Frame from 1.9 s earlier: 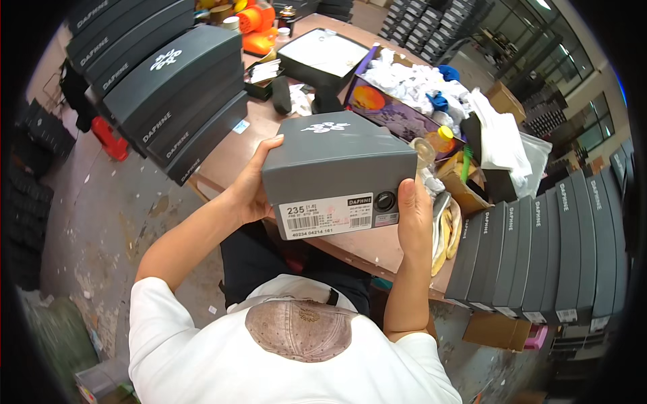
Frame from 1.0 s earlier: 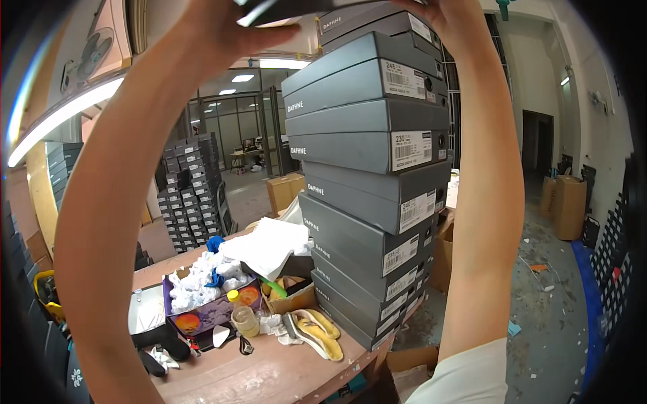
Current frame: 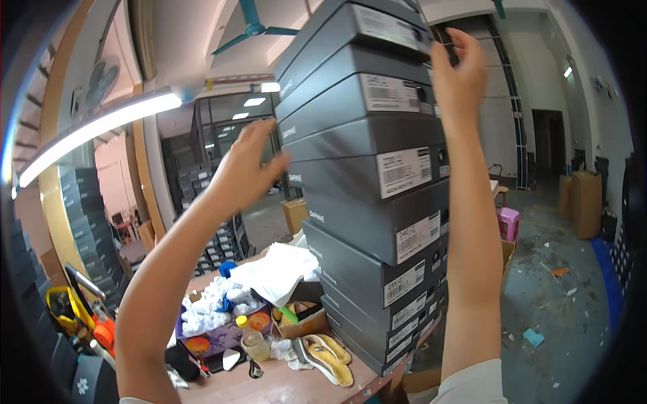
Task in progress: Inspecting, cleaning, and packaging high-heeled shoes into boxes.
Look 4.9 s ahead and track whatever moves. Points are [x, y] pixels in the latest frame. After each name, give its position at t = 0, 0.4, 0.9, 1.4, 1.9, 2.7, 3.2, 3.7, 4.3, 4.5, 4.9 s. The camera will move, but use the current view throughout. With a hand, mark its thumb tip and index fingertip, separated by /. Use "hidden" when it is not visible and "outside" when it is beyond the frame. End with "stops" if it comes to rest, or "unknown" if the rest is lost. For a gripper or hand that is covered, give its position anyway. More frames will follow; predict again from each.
gray shoebox lid: [90, 392] [90, 392] [89, 395] outside outside [80, 374] [104, 401] stops
black high-heeled shoe (right foot): hidden hidden hidden hidden hidden outside outside outside [263, 384] [271, 390] [256, 392]
black high-heeled shoe (left foot): hidden hidden hidden hidden hidden outside outside outside outside outside [146, 396]
left hand: [282, 164]/[275, 129] outside unknown
right hand: [431, 49]/[444, 38] [310, 401]/[304, 391] outside outside outside/[266, 402] outside outside [181, 389]/[175, 387] [266, 393]/[277, 395] [276, 398]/[289, 399] outside

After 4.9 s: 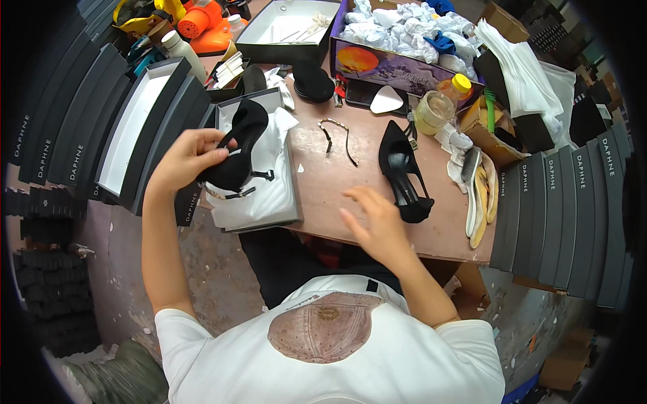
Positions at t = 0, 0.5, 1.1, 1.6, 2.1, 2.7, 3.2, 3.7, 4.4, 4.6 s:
black high-heeled shoe (left foot): [238, 144] [246, 104] [349, 165] stops
black ankle strap with gold chain: [339, 135] [339, 135] [370, 207] [394, 272] [378, 265] [411, 249] [430, 233] [423, 236] [416, 237] [409, 235]
left hand: [227, 153]/[231, 147] [227, 134]/[227, 108] [359, 191]/[366, 178] [402, 275]/[400, 270] [379, 270]/[384, 263] [378, 253]/[381, 237] [365, 214]/[372, 201] [395, 234]/[406, 221] [410, 228]/[413, 221] [411, 228]/[414, 221]
right hand: [350, 210]/[353, 193] [328, 178]/[337, 164] [402, 288]/[406, 283] [403, 271]/[402, 261] [383, 270]/[381, 257] [421, 245]/[421, 244] [436, 216]/[437, 215] [430, 219]/[433, 216] [425, 224]/[432, 218] [426, 225]/[432, 218]

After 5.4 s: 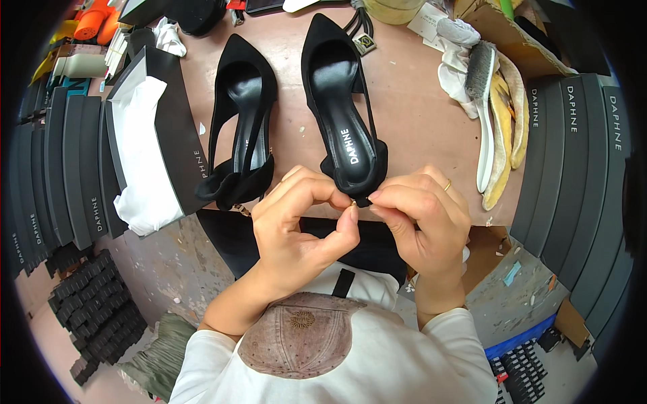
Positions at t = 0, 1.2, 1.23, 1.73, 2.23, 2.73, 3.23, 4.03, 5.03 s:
black high-heeled shoe (right foot): [344, 109] [323, 117] [323, 117] [311, 118] [362, 121] [357, 117] [363, 228] [260, 258] [160, 232]
black high-heeled shoe (left foot): [241, 121] [241, 121] [241, 121] [241, 121] [241, 121] [253, 129] [228, 157] [314, 109] [300, 117]
black ankle strap with gold chain: [366, 204] [355, 214] [353, 213] [303, 228] [396, 208] [379, 217] [281, 267] [185, 309] hidden
left hand: [350, 212]/[340, 202] [232, 215]/[226, 212] [223, 209]/[221, 205] [216, 239]/[220, 218] [189, 221]/[181, 188] [247, 156]/[259, 132] [226, 245]/[198, 155] [216, 261]/[250, 253] [145, 266]/[157, 246]
right hand: [368, 209]/[377, 192] [398, 212]/[391, 177] [398, 212]/[389, 182] [307, 216]/[312, 154] [384, 207]/[393, 151] [350, 211]/[405, 133] [321, 366]/[353, 370] [352, 179]/[371, 134] [157, 39]/[161, 24]

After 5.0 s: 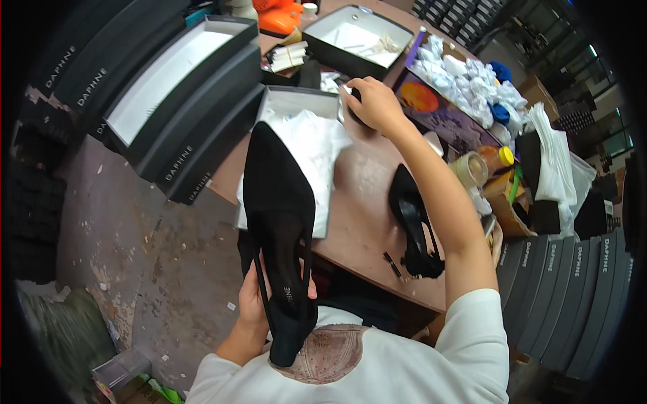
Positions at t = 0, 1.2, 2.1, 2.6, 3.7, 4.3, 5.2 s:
black high-heeled shoe (right foot): [280, 237] [201, 194] [111, 249] [156, 294] [171, 308] [163, 323] [374, 261]
black ankle strap with gold chain: hidden hidden [170, 319] [197, 365] [198, 375] [207, 382] [295, 315]
dark oval cleaning sponge: [309, 74] [233, 188] [137, 252] [119, 225] [200, 221] [147, 256] [483, 284]
left hand: [249, 257]/[299, 249] [210, 280]/[178, 211] [111, 267]/[90, 249] [161, 323]/[143, 286] [160, 325]/[180, 299] [154, 343]/[170, 321] [365, 259]/[369, 239]
right hand: [347, 97]/[352, 88] [225, 190]/[226, 173] [156, 273]/[134, 256] [136, 235]/[115, 233] [212, 239]/[189, 215] [173, 268]/[152, 270] [488, 292]/[498, 261]

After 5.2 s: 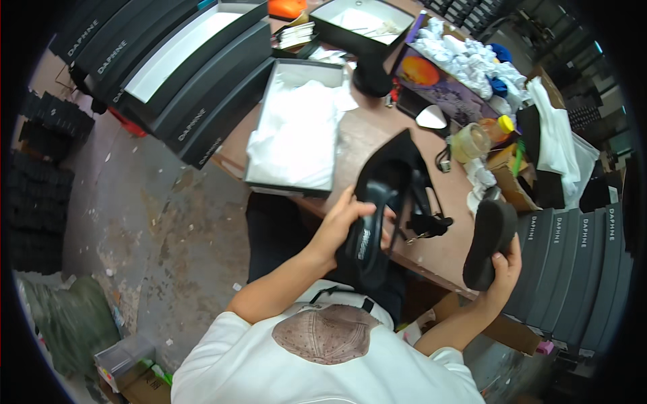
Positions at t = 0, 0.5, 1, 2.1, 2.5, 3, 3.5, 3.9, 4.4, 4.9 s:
black high-heeled shoe (right foot): [379, 212] [358, 166] stops
black high-heeled shoe (left foot): [425, 202] [425, 202] [447, 208] [176, 300] [172, 290] [178, 276] [174, 247] [164, 243] [168, 247] [172, 255]
black ankle strap with gold chain: [298, 271] [358, 216] stops
dark oval cleaning sponge: [489, 242] [428, 243] [424, 309] [140, 246] [145, 217] [176, 234] [157, 236] [163, 258] [174, 288] [216, 242]
left hand: [369, 207]/[373, 193] [377, 229]/[359, 182] [451, 235]/[452, 224] [176, 316]/[194, 291] [167, 308]/[193, 286] [160, 274]/[196, 268] [153, 251]/[184, 242] [141, 255]/[167, 238] [149, 241]/[169, 228] [154, 244]/[177, 223]
right hand: [495, 252]/[504, 222] [436, 252]/[434, 210] [430, 317]/[426, 298] [168, 236]/[152, 240] [181, 211]/[155, 204] [214, 212]/[197, 195] [192, 240]/[170, 219] [252, 278]/[246, 273] [212, 291]/[182, 286] [245, 249]/[227, 231]

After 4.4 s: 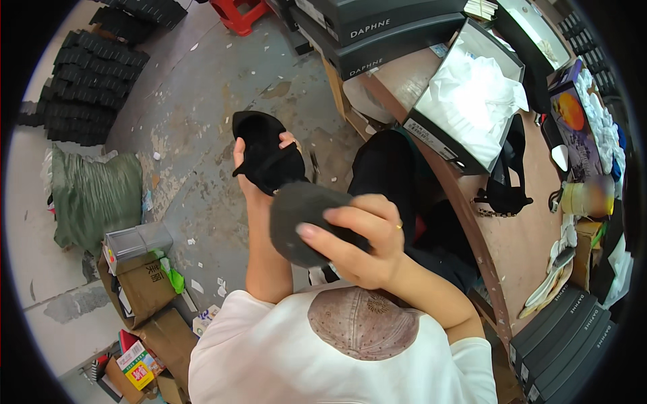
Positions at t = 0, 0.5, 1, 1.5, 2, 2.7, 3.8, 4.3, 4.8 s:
black high-heeled shoe (right foot): [508, 167] [508, 167] [508, 167] [508, 167] [508, 167] [508, 167] [523, 228] [523, 233] [533, 242]
black high-heeled shoe (left foot): [265, 154] [269, 165] [261, 176] [267, 173] [330, 148] [535, 174] [509, 241] [489, 249] [482, 250]
black ankle strap with gold chain: [492, 213] [492, 213] [492, 213] [492, 213] [492, 213] hidden hidden [503, 277] [522, 284]
dark oval cleaning sponge: [311, 224] [370, 177] [351, 182] [380, 205] [565, 116] [580, 68] hidden hidden hidden
left hand: [242, 139]/[276, 132] [248, 144]/[293, 130] [248, 145]/[299, 132] [248, 147]/[300, 137] [297, 133]/[355, 111] [536, 198]/[535, 176] [482, 225]/[477, 194] [439, 191]/[453, 204] [450, 273]/[454, 227]
right hand: [331, 234]/[305, 218] [379, 196]/[373, 167] [356, 210]/[348, 186] [381, 225]/[365, 205] [569, 123]/[576, 113] [499, 291]/[551, 229] [530, 271]/[543, 255] [525, 271]/[543, 253] [546, 287]/[558, 266]

